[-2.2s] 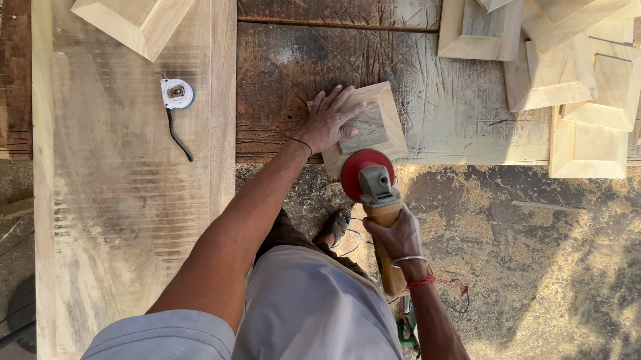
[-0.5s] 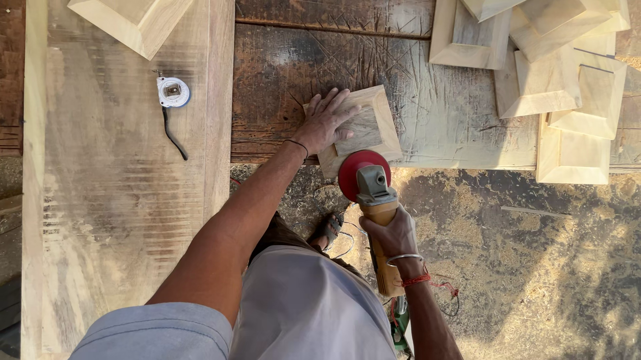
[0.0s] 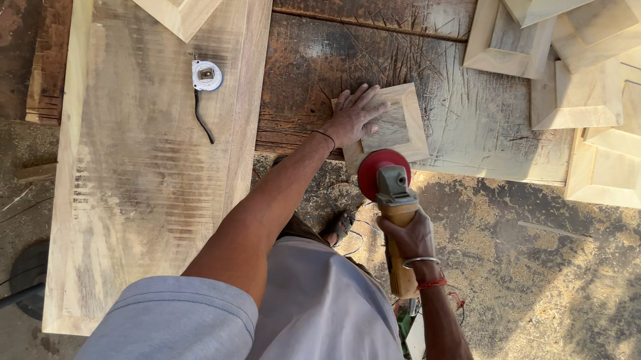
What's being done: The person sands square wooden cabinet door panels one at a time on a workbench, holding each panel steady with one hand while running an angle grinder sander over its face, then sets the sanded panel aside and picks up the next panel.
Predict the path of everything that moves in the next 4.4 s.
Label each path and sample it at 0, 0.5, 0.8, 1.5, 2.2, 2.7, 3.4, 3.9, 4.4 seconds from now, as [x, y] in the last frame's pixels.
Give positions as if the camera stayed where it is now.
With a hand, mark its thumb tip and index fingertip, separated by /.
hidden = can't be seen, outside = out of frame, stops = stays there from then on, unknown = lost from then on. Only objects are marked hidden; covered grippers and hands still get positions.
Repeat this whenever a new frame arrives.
angle grinder with red sanding disc: [397, 205] [402, 204] [383, 208] [399, 209] [435, 202] [397, 210] [453, 232] [451, 230] [414, 219]
square wooden panel with grey raised centre: [381, 128] [380, 129] [378, 127] [378, 128] [376, 127] [376, 128] [374, 132] [367, 121] [361, 129]
right hand: [382, 220]/[394, 212] [383, 219]/[395, 212] [368, 225]/[383, 214] [380, 223]/[393, 214] [412, 211]/[424, 206] [381, 225]/[396, 213] [434, 239]/[444, 232] [430, 240]/[440, 234] [396, 234]/[409, 225]

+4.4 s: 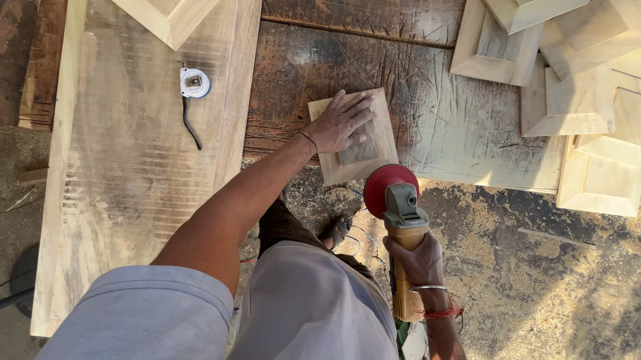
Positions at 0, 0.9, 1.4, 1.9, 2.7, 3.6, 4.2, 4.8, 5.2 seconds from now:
angle grinder with red sanding disc: [405, 226] [389, 213] [381, 214] [367, 219] [364, 217] [404, 214] [437, 247] [432, 250] [398, 218]
left hand: [368, 137]/[375, 111] [370, 137]/[374, 103] [370, 137]/[373, 103] [371, 135]/[374, 102] [370, 135]/[372, 102] [371, 134]/[374, 102] [377, 151]/[356, 116] [362, 150]/[375, 112] [364, 139]/[378, 113]
right hand: [386, 242]/[400, 232] [371, 227]/[386, 219] [367, 230]/[382, 220] [354, 236]/[368, 223] [352, 237]/[367, 222] [386, 229]/[399, 221] [417, 255]/[427, 250] [410, 260]/[423, 253] [379, 233]/[393, 223]

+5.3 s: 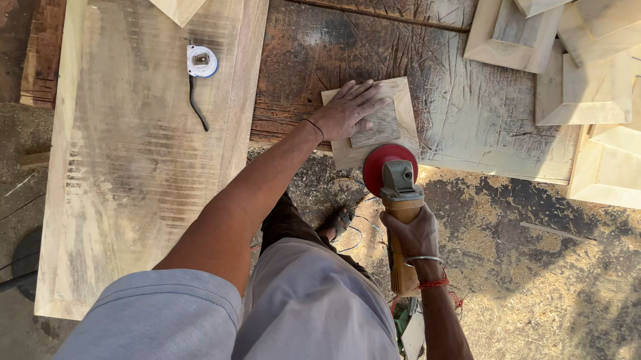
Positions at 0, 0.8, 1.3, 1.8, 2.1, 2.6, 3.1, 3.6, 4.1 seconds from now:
angle grinder with red sanding disc: [402, 202] [396, 198] [411, 194] [406, 197] [383, 202] [427, 193] [421, 200] [392, 204] [434, 201]
right hand: [382, 217]/[398, 208] [375, 214]/[390, 205] [388, 209]/[401, 201] [385, 210]/[400, 203] [367, 220]/[382, 207] [404, 205]/[416, 200] [400, 212]/[413, 208] [376, 221]/[389, 211] [412, 211]/[424, 204]

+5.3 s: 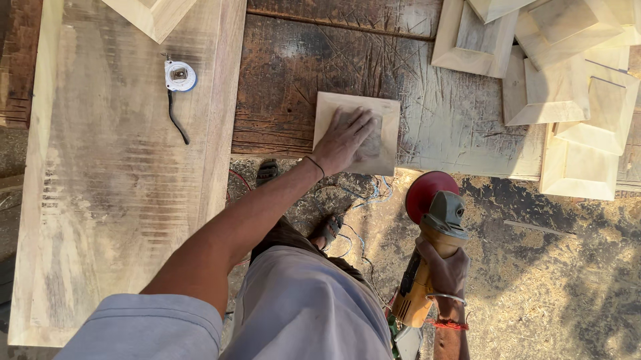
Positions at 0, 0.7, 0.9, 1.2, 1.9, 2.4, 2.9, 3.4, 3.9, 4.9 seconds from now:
angle grinder with red sanding disc: [440, 236] [413, 228] [393, 220] [381, 206] [393, 201] [399, 199] [398, 205] [391, 205] [403, 209] [389, 204]
left hand: [364, 162]/[375, 120] [360, 139]/[366, 104] [358, 143]/[363, 98] stops
right hand: [420, 244]/[429, 240] [393, 241]/[404, 233] [377, 236]/[390, 225] [364, 222]/[378, 212] [375, 216]/[388, 208] [380, 213]/[393, 207] [380, 218]/[392, 213] [375, 218]/[386, 216] [385, 221]/[397, 218] [374, 218]/[385, 215]

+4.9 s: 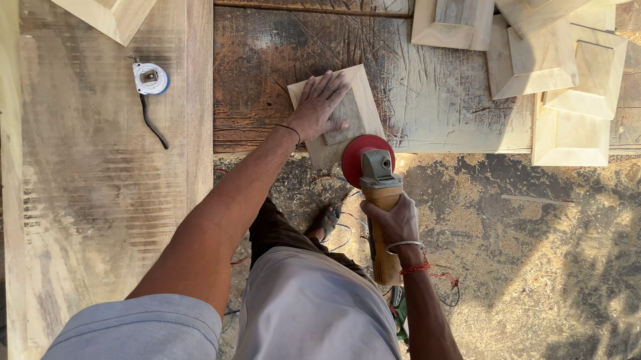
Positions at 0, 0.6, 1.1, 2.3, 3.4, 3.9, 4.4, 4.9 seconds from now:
angle grinder with red sanding disc: [381, 190] [408, 194] [369, 195] [365, 196] [435, 192] [393, 167] [381, 151] [373, 133]
square wooden panel with grey raised centre: [338, 116] [339, 115] [341, 115] [341, 115] [348, 108] [341, 112] [346, 108] [346, 108]
left hand: [348, 129]/[348, 84] [348, 123]/[349, 83] [350, 122]/[352, 83] [349, 120]/[351, 83] [360, 134]/[354, 87] [303, 112]/[302, 87] [312, 112]/[311, 80] [312, 114]/[311, 82]
right hand: [367, 206]/[378, 202] [389, 208]/[399, 205] [356, 213]/[369, 199] [353, 215]/[369, 203] [410, 199]/[423, 196] [375, 182]/[387, 175] [365, 165]/[376, 164] [357, 147]/[367, 146]

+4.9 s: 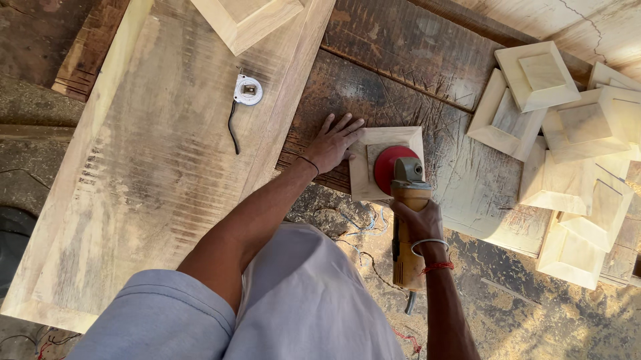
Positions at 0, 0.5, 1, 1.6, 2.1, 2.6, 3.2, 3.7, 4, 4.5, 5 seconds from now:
angle grinder with red sanding disc: [410, 197] [409, 188] [400, 183] [407, 184] [405, 207] [414, 192] [419, 175] [421, 199] [457, 230] [455, 271] [497, 287]
square wooden panel with grey raised centre: [387, 163] [388, 164] [387, 163] [388, 163] [391, 162] [394, 155] [394, 154] [396, 151] [397, 149] [398, 166] [411, 152]
left hand: [354, 157]/[363, 130] [355, 158]/[364, 131] [353, 157]/[364, 131] [353, 157]/[365, 130] [354, 156]/[364, 128] [356, 154]/[365, 126] [357, 153]/[366, 126] [358, 150]/[366, 122] [361, 150]/[367, 120] [380, 217]/[397, 177] [375, 159]/[379, 150]
right hand: [394, 205]/[399, 206] [394, 196]/[400, 197] [387, 195]/[392, 196] [391, 193]/[397, 195] [391, 218]/[399, 217] [400, 203]/[406, 202] [403, 181]/[408, 184] [405, 207]/[411, 206] [437, 235]/[441, 236] [435, 273]/[439, 273] [472, 288]/[476, 287]

